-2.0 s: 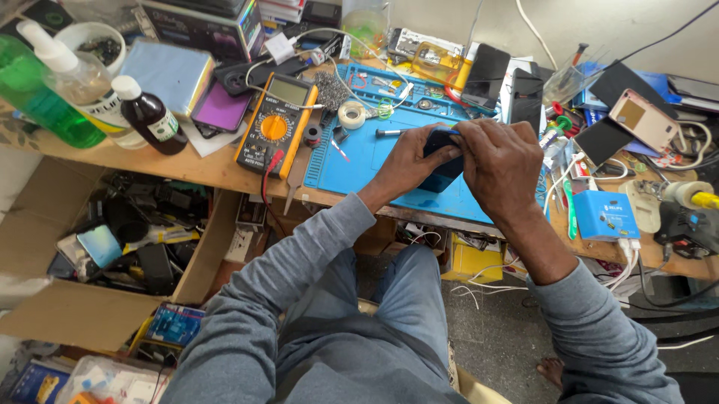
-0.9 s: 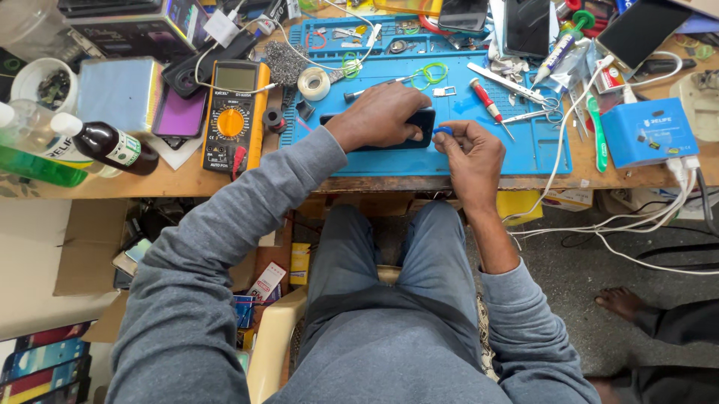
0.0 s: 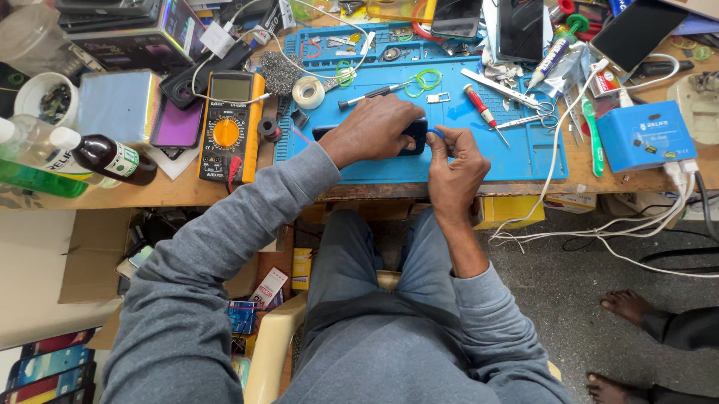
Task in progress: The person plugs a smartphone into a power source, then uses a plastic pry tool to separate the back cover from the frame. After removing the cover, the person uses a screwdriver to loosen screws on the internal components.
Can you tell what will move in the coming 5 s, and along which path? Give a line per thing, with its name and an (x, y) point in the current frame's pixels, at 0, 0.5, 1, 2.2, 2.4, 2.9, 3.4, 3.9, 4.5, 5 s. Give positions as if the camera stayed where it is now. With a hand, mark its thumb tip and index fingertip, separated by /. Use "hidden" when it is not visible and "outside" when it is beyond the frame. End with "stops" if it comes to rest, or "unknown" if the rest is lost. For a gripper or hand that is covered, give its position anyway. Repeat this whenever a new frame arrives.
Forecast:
smartphone: (402, 137) (403, 138) (403, 140) (402, 142) (403, 141) (400, 142) (400, 142) (403, 142) (381, 136) (380, 135)
left hand: (410, 148)/(419, 118) (411, 149)/(418, 121) (411, 155)/(418, 125) (414, 153)/(413, 132) (413, 154)/(414, 131) (411, 151)/(415, 126) (401, 151)/(398, 129) (395, 155)/(392, 130) (367, 144)/(365, 131) (371, 143)/(367, 129)
right hand: (430, 132)/(437, 130) (429, 126)/(436, 125) (447, 137)/(447, 133) (433, 135)/(441, 134) (432, 132)/(439, 129) (445, 133)/(447, 126) (438, 136)/(442, 126) (414, 132)/(410, 129) (406, 128)/(407, 123) (395, 121)/(392, 117)

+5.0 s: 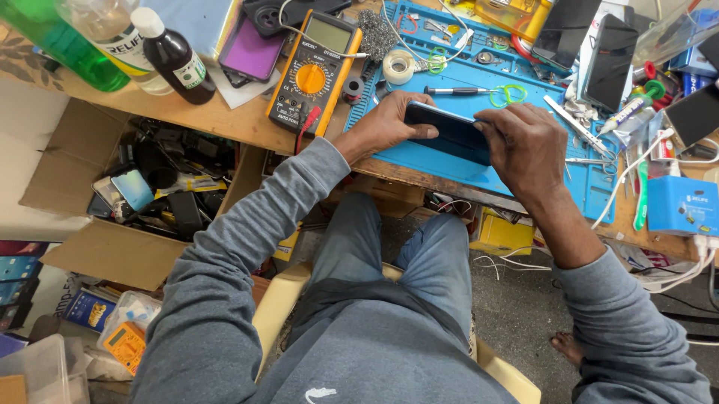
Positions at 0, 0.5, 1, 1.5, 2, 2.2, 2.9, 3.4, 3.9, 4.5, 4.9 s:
smartphone: (449, 132) (425, 124) (438, 116) (473, 137) (474, 132) (472, 111) (461, 104) (462, 103) (462, 105) (465, 106) (470, 108)
blue plastic pry pick: hidden hidden hidden (520, 117) (520, 133) (520, 136) (520, 149) stops
left hand: (438, 138)/(438, 123) (437, 141)/(443, 124) (445, 131)/(452, 102) (485, 136)/(496, 102) (487, 129)/(492, 94) (460, 91)/(461, 73) (473, 125)/(449, 46) (473, 137)/(451, 48) (471, 158)/(451, 52) (472, 162)/(458, 46) (473, 167)/(466, 51)
right hand: (480, 125)/(481, 120) (430, 116)/(429, 107) (445, 101)/(447, 90) (518, 114)/(528, 112) (523, 131)/(528, 115) (524, 129)/(517, 115) (467, 164)/(469, 137) (475, 167)/(472, 130) (469, 171)/(466, 127) (482, 134)/(486, 85) (485, 126)/(501, 64)

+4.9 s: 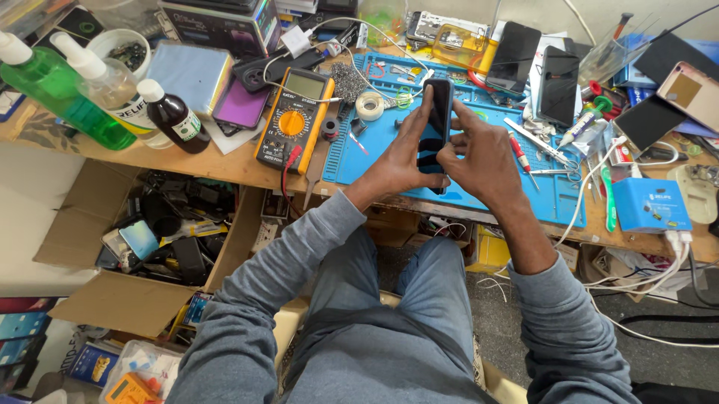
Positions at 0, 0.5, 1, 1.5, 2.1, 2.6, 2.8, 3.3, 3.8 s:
smartphone: (435, 135) (439, 136) (445, 136) (454, 129) (454, 134) (421, 134) (412, 136) (427, 160) (423, 183)
blue phone back cover: hidden hidden hidden hidden hidden (427, 130) (413, 132) (427, 157) (427, 164)
left hand: (447, 187)/(424, 87) (451, 190)/(433, 90) (452, 193)/(443, 94) (445, 182)/(456, 101) (445, 184)/(458, 114) (442, 175)/(409, 93) (439, 178)/(415, 111) (390, 183)/(386, 120) (385, 179)/(383, 142)
right hand: (449, 149)/(455, 96) (453, 143)/(469, 70) (469, 108)/(469, 82) (484, 124)/(483, 101) (483, 133)/(480, 98) (458, 177)/(462, 124) (437, 193)/(452, 148) (451, 196)/(461, 152) (456, 190)/(457, 157)

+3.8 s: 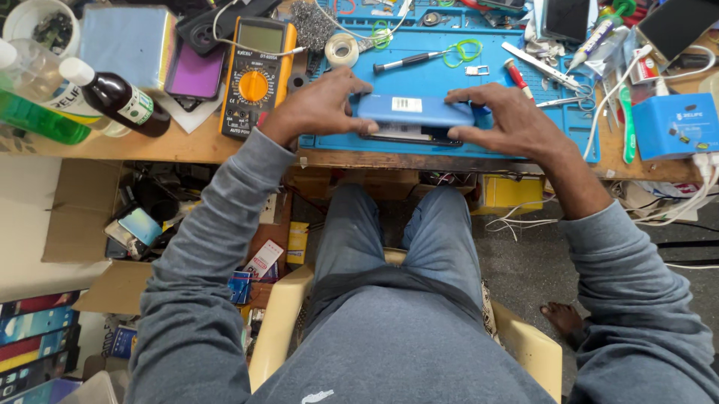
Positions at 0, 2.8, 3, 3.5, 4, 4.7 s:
blue phone back cover: (415, 110) (410, 84) (410, 84) (421, 83) (432, 86) (431, 83)
left hand: (371, 133)/(365, 90) (307, 197)/(300, 186) (301, 235)/(292, 224) (422, 86)/(439, 31) (423, 82)/(431, 65) (423, 82)/(441, 61)
right hand: (450, 136)/(449, 97) (524, 306)/(528, 303) (534, 274)/(537, 273) (469, 71)/(475, 43) (447, 99)/(443, 91) (455, 91)/(463, 59)

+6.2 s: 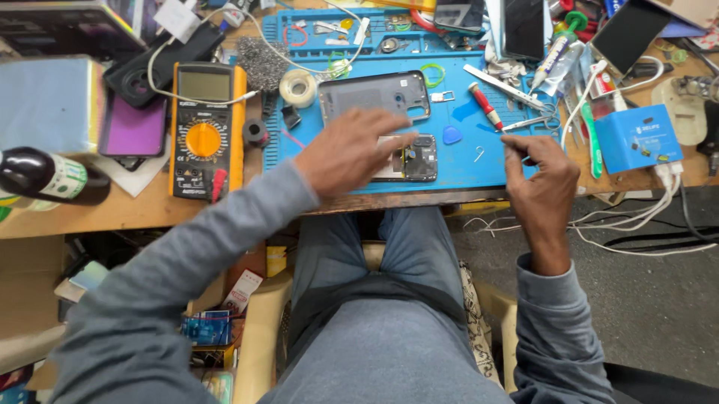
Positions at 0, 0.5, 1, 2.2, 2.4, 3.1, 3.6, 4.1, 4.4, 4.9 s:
blue phone back cover: (374, 98) (374, 98) (374, 98) (339, 110) (338, 106) (381, 102) (321, 13) (275, 83) (334, 95) (332, 94)
red-handled screwdriver: (486, 108) (482, 101) (559, 79) (517, 112) (519, 108) (542, 114) (453, 80) (429, 19) (437, 26) (415, 51)
black and silver precision screwdriver: hidden hidden hidden hidden hidden hidden (373, 91) (410, 43) (431, 56) (438, 57)
left hand: (390, 153)/(410, 130) (382, 190)/(396, 143) (369, 176)/(370, 136) (428, 133)/(427, 96) (429, 128)/(434, 87) (343, 138)/(342, 86) (282, 83)/(244, 10) (245, 145)/(206, 74) (295, 138)/(271, 76) (314, 108)/(302, 58)
right hand: (506, 146)/(503, 134) (490, 118)/(499, 105) (547, 94)/(563, 54) (506, 125)/(510, 102) (507, 125)/(536, 102) (523, 121)/(584, 92) (447, 108)/(441, 95) (419, 59)/(424, 48) (451, 68)/(460, 57) (408, 76)/(418, 74)

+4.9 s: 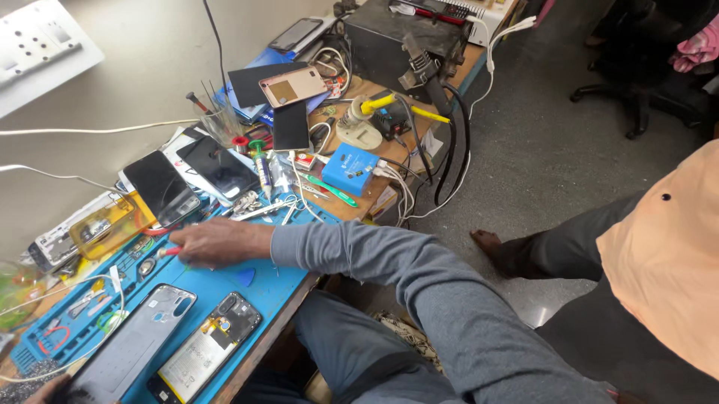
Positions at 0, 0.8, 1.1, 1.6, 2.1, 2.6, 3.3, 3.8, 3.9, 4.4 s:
blue phone back cover: (133, 342) (126, 340) (136, 338) (185, 294) (179, 307) stops
red-handled screwdriver: (171, 251) (208, 241) (203, 239) (190, 247) (163, 258) (242, 278) (237, 306) (230, 317) (231, 317) (219, 325)
small SIM card tray: (216, 263) (216, 263) (217, 262) (200, 279) (175, 313) stops
left hand: (124, 370)/(76, 348) (119, 396)/(61, 373) (132, 390)/(76, 368) (177, 342)/(135, 312) (190, 361)/(163, 330) (241, 362)/(222, 330) (234, 361)/(216, 338) (233, 362)/(212, 341) (234, 362)/(213, 341) (241, 346)/(209, 319)
right hand: (185, 268)/(191, 259) (230, 262)/(221, 254) (230, 261)/(225, 252) (217, 274)/(212, 262) (192, 279)/(174, 275) (243, 297)/(234, 254) (236, 327)/(219, 290) (235, 332)/(210, 304) (234, 332)/(211, 303) (232, 341)/(199, 319)

